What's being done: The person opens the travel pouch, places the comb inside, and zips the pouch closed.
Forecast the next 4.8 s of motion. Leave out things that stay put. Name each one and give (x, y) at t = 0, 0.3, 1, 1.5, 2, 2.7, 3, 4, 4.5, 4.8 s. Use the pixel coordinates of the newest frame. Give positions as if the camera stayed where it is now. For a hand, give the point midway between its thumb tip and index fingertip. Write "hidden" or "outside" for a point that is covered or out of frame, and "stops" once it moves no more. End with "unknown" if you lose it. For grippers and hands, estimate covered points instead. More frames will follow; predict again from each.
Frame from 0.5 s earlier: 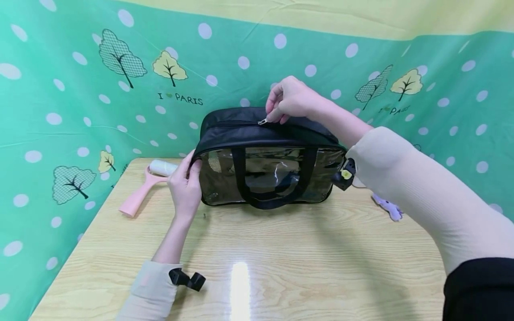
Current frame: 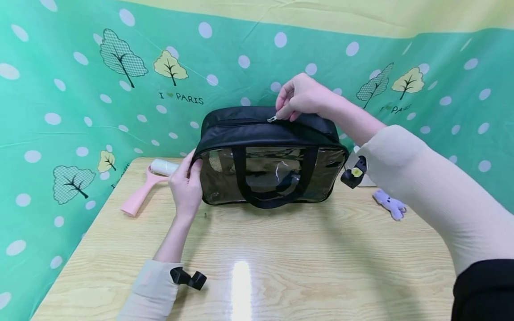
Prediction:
right hand: (275, 112) (281, 111) (299, 111) (312, 114) (322, 118) (334, 123) (338, 126) (348, 137) (349, 143) (351, 147)

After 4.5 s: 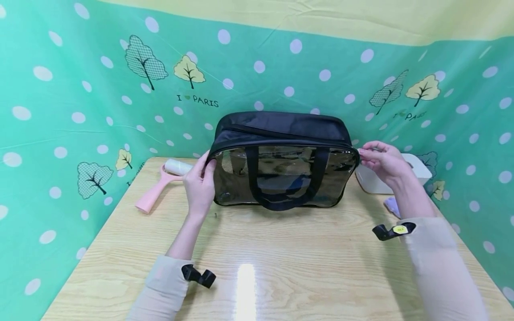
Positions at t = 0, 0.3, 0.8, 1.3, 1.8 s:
right hand: (361, 149) (363, 153) (361, 163) (355, 168) (353, 170)

